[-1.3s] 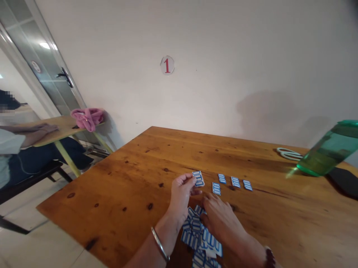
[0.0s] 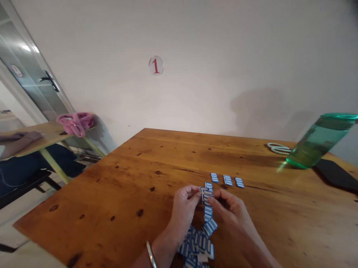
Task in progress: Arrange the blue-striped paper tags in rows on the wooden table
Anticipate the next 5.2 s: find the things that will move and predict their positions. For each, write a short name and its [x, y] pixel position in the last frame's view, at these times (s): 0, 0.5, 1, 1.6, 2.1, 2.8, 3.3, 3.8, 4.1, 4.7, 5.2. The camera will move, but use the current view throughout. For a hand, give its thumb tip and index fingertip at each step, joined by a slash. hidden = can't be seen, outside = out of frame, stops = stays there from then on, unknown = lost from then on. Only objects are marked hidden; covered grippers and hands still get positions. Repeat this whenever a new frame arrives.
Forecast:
stack of blue-striped paper tags: [202, 195] [206, 196] [201, 188] [185, 178] [184, 178] [184, 178] [206, 204] [208, 200] [206, 200] [204, 199] [209, 200]
blue-striped paper tag: hidden hidden [187, 225] [182, 213] [191, 212] [190, 210] [213, 197] [213, 194] [219, 193] [208, 203] [213, 199]
left hand: [205, 194]/[206, 194] [211, 194]/[210, 196] [201, 188]/[198, 187] [186, 178]/[183, 177] [185, 177]/[182, 176] [184, 177]/[182, 176] [209, 202]/[204, 202] [210, 201]/[209, 203] [207, 199]/[204, 200] [206, 196]/[207, 195] [212, 198]/[213, 199]
right hand: [208, 197]/[211, 205] [211, 195]/[214, 203] [210, 194]/[209, 197] [204, 218]/[184, 212] [201, 208]/[195, 210] [199, 208]/[193, 209] [210, 198]/[209, 198] [211, 195]/[211, 198] [215, 190]/[216, 197] [206, 202]/[208, 211] [212, 197]/[216, 205]

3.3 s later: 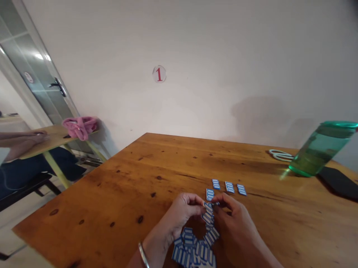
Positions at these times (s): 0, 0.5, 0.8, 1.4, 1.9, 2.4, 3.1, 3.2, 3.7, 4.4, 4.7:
stack of blue-striped paper tags: [208, 211] [210, 207] [208, 207] [206, 206] [211, 207] [213, 208] [217, 211] [217, 212] [218, 213] [216, 211] [214, 208]
blue-striped paper tag: [215, 204] [215, 200] [221, 200] [210, 210] [214, 206] hidden hidden hidden hidden hidden hidden
left hand: [211, 209]/[206, 209] [212, 208]/[211, 210] [209, 206]/[206, 207] [207, 203]/[209, 202] [214, 205]/[214, 206] [215, 206]/[213, 208] [218, 208]/[211, 210] [218, 208]/[212, 210] [220, 210]/[213, 212] [217, 205]/[213, 210] [213, 204]/[215, 213]
right hand: [212, 205]/[211, 205] [213, 202]/[212, 205] [217, 197]/[218, 204] [208, 210]/[210, 219] [214, 204]/[218, 212] [213, 205]/[218, 213] [217, 207]/[217, 212] [218, 207]/[217, 212] [217, 208]/[216, 214] [217, 208]/[217, 213] [214, 205]/[216, 209]

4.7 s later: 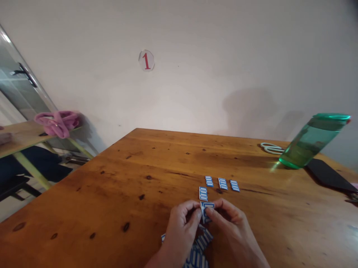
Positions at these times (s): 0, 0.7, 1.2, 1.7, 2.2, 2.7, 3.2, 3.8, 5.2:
stack of blue-striped paper tags: [206, 211] [206, 210] [207, 213] [207, 210] [206, 211] [209, 214] [212, 214] [213, 215] [212, 219]
left hand: [205, 208]/[208, 216] [205, 205]/[205, 212] [207, 209]/[199, 216] [205, 204]/[205, 207] [203, 203]/[199, 191] [210, 211]/[212, 223] [213, 213]/[210, 225] [215, 216]/[217, 222] [215, 217]/[211, 226]
right hand: [207, 208]/[209, 211] [208, 207]/[210, 213] [207, 209]/[208, 214] [209, 205]/[208, 212] [209, 205]/[209, 211] [212, 209]/[212, 215] [215, 213]/[217, 220] [219, 213]/[219, 220] [218, 214]/[216, 220]

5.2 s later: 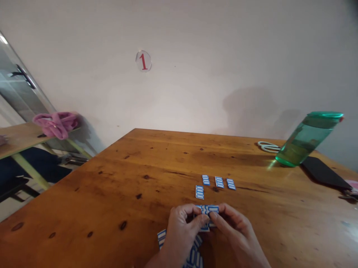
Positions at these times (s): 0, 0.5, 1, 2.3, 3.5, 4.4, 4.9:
left hand: [209, 214]/[205, 223] [205, 209]/[201, 199] [207, 212]/[201, 220] [211, 213]/[207, 220] [210, 213]/[202, 222] stops

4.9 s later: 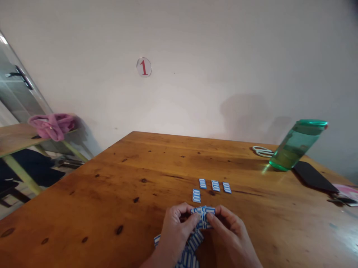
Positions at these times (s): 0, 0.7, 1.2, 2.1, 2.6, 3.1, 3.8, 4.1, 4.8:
stack of blue-striped paper tags: [203, 217] [203, 213] [203, 214] [203, 219] [208, 222] [207, 224] [206, 223] [207, 223] [209, 219]
left hand: [202, 212]/[198, 224] [206, 217]/[202, 224] [209, 222]/[203, 221] [202, 247]/[205, 208] [204, 255]/[204, 214] [205, 261]/[204, 217] [207, 260]/[204, 214] [207, 253]/[205, 213] [210, 224]/[205, 225]
right hand: [207, 214]/[210, 220] [204, 215]/[202, 221] [203, 218]/[206, 225] [221, 222]/[216, 228] [221, 227]/[214, 230] [219, 226]/[213, 230] [221, 226]/[214, 230] [222, 227]/[215, 230] [208, 223]/[208, 228]

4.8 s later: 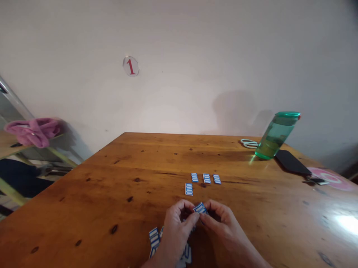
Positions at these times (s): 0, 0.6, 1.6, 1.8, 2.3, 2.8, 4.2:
stack of blue-striped paper tags: [200, 208] [199, 215] [201, 189] [200, 188] stops
blue-striped paper tag: [189, 229] [189, 229] [189, 229] [189, 229] [189, 229] [189, 229] [193, 242]
loose pile of blue-striped paper tags: [158, 243] [158, 243] [158, 243] [158, 243] [158, 243] [158, 243] [171, 253]
left hand: [200, 213]/[196, 214] [195, 213]/[197, 215] [170, 190]/[173, 188] [169, 190]/[172, 188] [168, 190]/[172, 188] [162, 185]/[166, 184] unknown
right hand: [198, 212]/[199, 217] [203, 212]/[206, 220] [202, 185]/[204, 185] [205, 188]/[204, 193] [207, 188]/[204, 192] [206, 187]/[205, 188] [197, 246]/[186, 234]

